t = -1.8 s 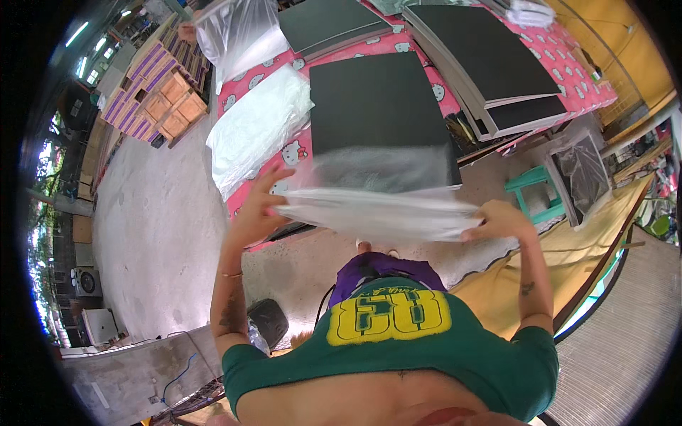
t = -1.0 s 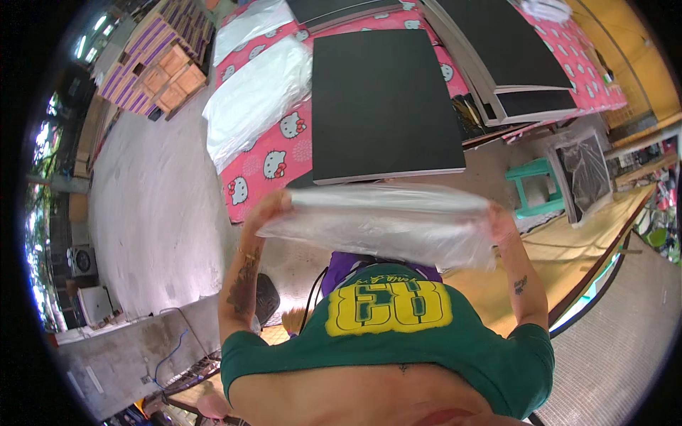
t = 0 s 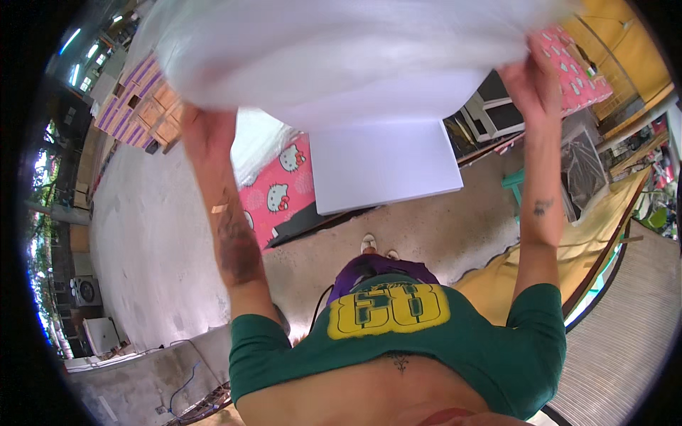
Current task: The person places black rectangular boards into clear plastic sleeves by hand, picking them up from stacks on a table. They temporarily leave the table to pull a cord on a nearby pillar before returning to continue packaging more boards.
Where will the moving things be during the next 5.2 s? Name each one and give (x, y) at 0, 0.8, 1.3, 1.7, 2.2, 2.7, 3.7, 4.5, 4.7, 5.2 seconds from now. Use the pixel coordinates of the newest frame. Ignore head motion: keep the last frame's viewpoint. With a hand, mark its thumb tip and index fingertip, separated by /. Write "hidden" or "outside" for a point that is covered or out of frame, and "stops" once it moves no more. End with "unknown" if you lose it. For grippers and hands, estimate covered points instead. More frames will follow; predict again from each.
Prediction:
black and white board: (362, 64) (449, 42) (471, 71) (475, 64) stops
clear plastic sleeve: (357, 43) (450, 40) (472, 71) (475, 64) stops
bunch of clear plastic sleeves: (256, 141) (256, 141) (256, 141) (256, 123) (228, 114) (223, 123) (106, 173) (180, 111) (221, 130) (242, 139)
left hand: (187, 94)/(196, 73) (365, 96)/(369, 100) (279, 141)/(261, 126) (241, 135)/(238, 126) (197, 79)/(198, 82) (198, 99)/(194, 99) (58, 212)/(55, 207) (115, 175)/(114, 168) (173, 105)/(176, 97) (226, 92)/(224, 87)
right hand: (537, 41)/(521, 18) (513, 103)/(514, 107) (537, 103)/(543, 114) (312, 139)/(308, 119) (276, 143)/(272, 132) (241, 109)/(233, 102) (228, 120)/(224, 105) (280, 86)/(267, 96) (295, 148)/(293, 147) (273, 148)/(268, 133)

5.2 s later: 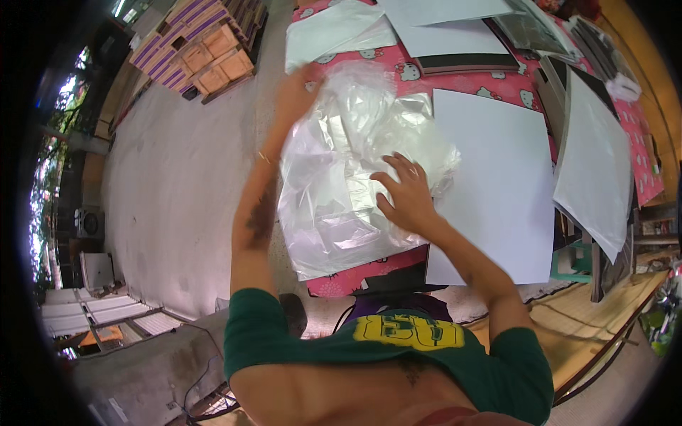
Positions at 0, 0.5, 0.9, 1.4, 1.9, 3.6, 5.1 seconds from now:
clear plastic sleeve: hidden hidden hidden hidden (354, 194) (528, 197) (554, 280)
left hand: (327, 85)/(321, 76) (348, 149)/(328, 125) (338, 197)/(326, 177) (336, 198)/(325, 181) (344, 216)/(337, 217) (247, 226)/(248, 226) (499, 268)/(499, 255)
right hand: (389, 192)/(386, 170) (398, 135)/(409, 116) (363, 222)/(357, 194) (360, 243)/(355, 235) (369, 212)/(367, 203) (607, 226)/(605, 213) (598, 285)/(597, 281)

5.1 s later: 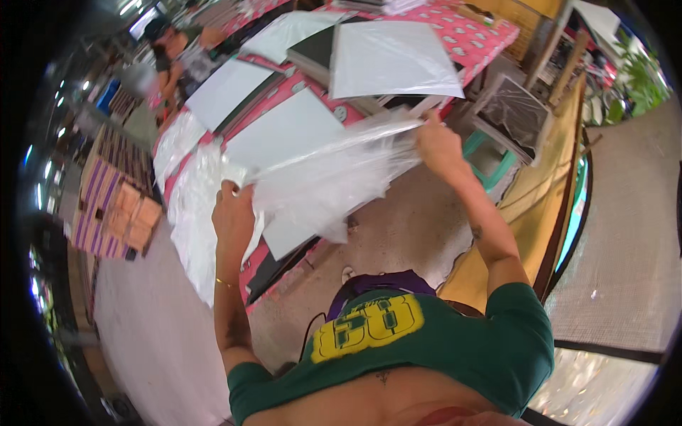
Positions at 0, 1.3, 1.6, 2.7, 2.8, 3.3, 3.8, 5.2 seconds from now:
clear plastic sleeve: (330, 176) (335, 262) (329, 240) (237, 82) (242, 81) (330, 57) (391, 60) (343, 75)
black and white board: (293, 149) (293, 149) (301, 172) (246, 77) (249, 76) (336, 65) (392, 67) (338, 84)
left hand: (253, 204)/(249, 198) (258, 296)/(269, 278) (277, 268)/(266, 254) (180, 164)/(182, 156) (205, 174)/(208, 169) (283, 125)/(288, 127) (314, 123)/(315, 119) (279, 196)/(275, 202)
right hand: (423, 138)/(425, 137) (434, 209)/(416, 203) (397, 199)/(388, 176) (353, 60)/(343, 55) (351, 83)/(343, 82) (417, 91)/(421, 88) (462, 83)/(469, 88) (299, 171)/(290, 174)

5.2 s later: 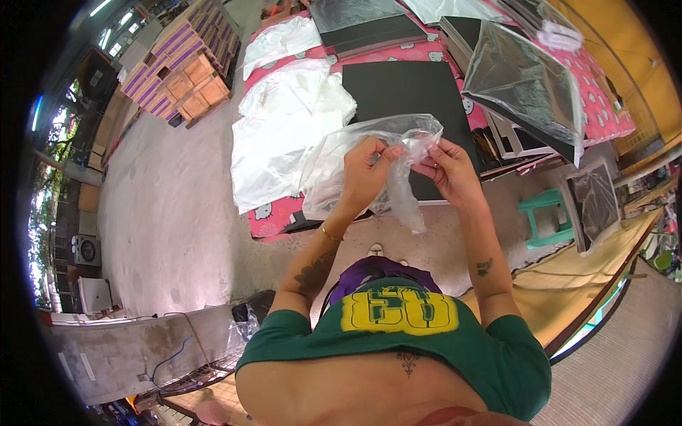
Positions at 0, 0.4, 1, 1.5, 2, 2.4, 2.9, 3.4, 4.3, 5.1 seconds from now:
clear plastic sleeve: (373, 165) (393, 188) (400, 183) (411, 205) (418, 205) (411, 225) (457, 117) (414, 197) (439, 224) (405, 211)
black and white board: (405, 112) (405, 112) (405, 112) (405, 112) (405, 112) (405, 112) (405, 112) (405, 112) (405, 112) (412, 133)
left hand: (397, 153)/(388, 155) (402, 161)/(398, 160) (420, 189)/(412, 180) (386, 182)/(380, 185) (389, 193)/(384, 191) (397, 217)/(408, 208) (371, 149)/(360, 116) (319, 219)/(318, 200) (343, 229)/(353, 227) (328, 206)/(323, 192)
right hand: (433, 143)/(419, 139) (433, 177)/(426, 168) (436, 193)/(426, 181) (474, 187)/(464, 177) (448, 204)/(429, 186) (441, 231)/(431, 224) (552, 150)/(553, 145) (513, 219)/(512, 208) (520, 189)/(511, 172) (482, 212)/(486, 192)

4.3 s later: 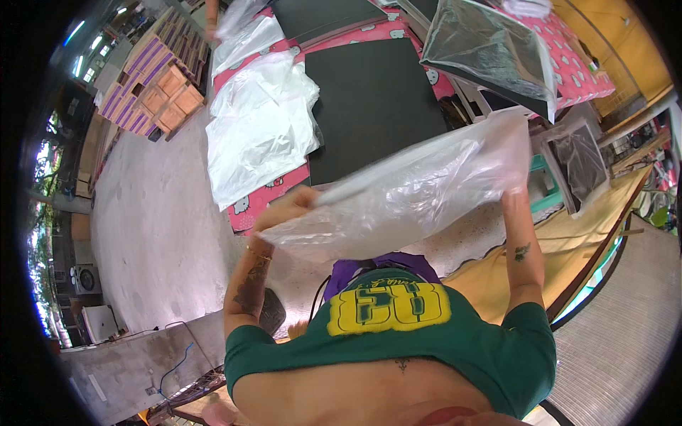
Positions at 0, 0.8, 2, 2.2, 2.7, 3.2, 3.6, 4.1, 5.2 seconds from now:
clear plastic sleeve: (410, 192) (379, 186) (368, 28) (371, 39) (467, 29) (488, 55) stops
black and white board: (373, 104) (377, 107) (367, 26) (371, 38) (466, 33) (488, 57) stops
clear plastic sleeve: hidden hidden hidden hidden hidden hidden hidden (271, 130) (389, 108)
left hand: (310, 204)/(322, 204) (302, 190)/(296, 178) (259, 78)/(267, 71) (275, 92)/(285, 86) (392, 70)/(394, 72) (390, 87)/(387, 78) (300, 149)/(294, 141) (252, 123)/(253, 125) (309, 124)/(308, 120)
right hand: (490, 146)/(480, 132) (459, 179)/(460, 159) (489, 71)/(479, 67) (480, 99)/(473, 95) (534, 115)/(540, 113) (556, 112)/(553, 109) (352, 136)/(354, 122) (294, 134)/(295, 125) (367, 126)/(362, 112)

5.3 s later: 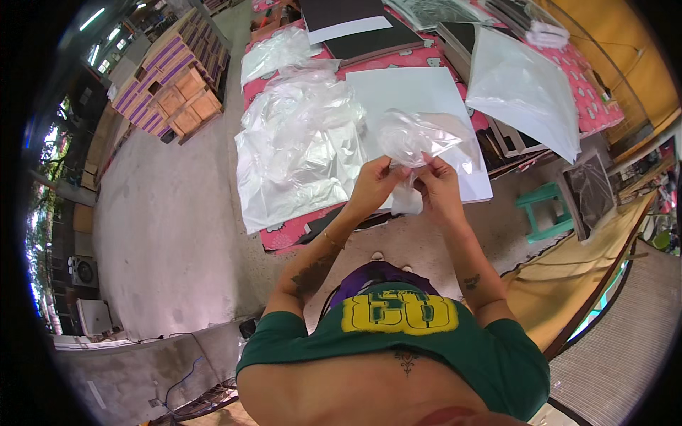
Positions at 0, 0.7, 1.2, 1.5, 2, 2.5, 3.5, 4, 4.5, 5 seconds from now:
clear plastic sleeve: (421, 147) (481, 131) (482, 180) (449, 168) (455, 179) (457, 210) (498, 215) (427, 233) (424, 237) (425, 213)
clear plastic sleeve: hidden (298, 121) (303, 126) (342, 138) stops
black and white board: (413, 128) (413, 128) (413, 128) (413, 128) (413, 128) (413, 128) (413, 128) (413, 128) (413, 128) (424, 144)
left hand: (400, 169)/(403, 162) (211, 129)/(216, 125) (309, 164)/(305, 158) (430, 186)/(427, 190) (415, 172)/(410, 173) (438, 192)/(447, 142) (406, 237)/(398, 227) (339, 189)/(365, 199) (331, 229)/(338, 221) (354, 216)/(350, 205)
right hand: (418, 163)/(412, 159) (561, 157)/(556, 148) (521, 165)/(515, 156) (453, 186)/(450, 178) (474, 190)/(459, 180) (491, 205)/(488, 195) (558, 196)/(540, 178) (506, 240)/(496, 234) (495, 238)/(486, 225) (496, 209)/(497, 188)

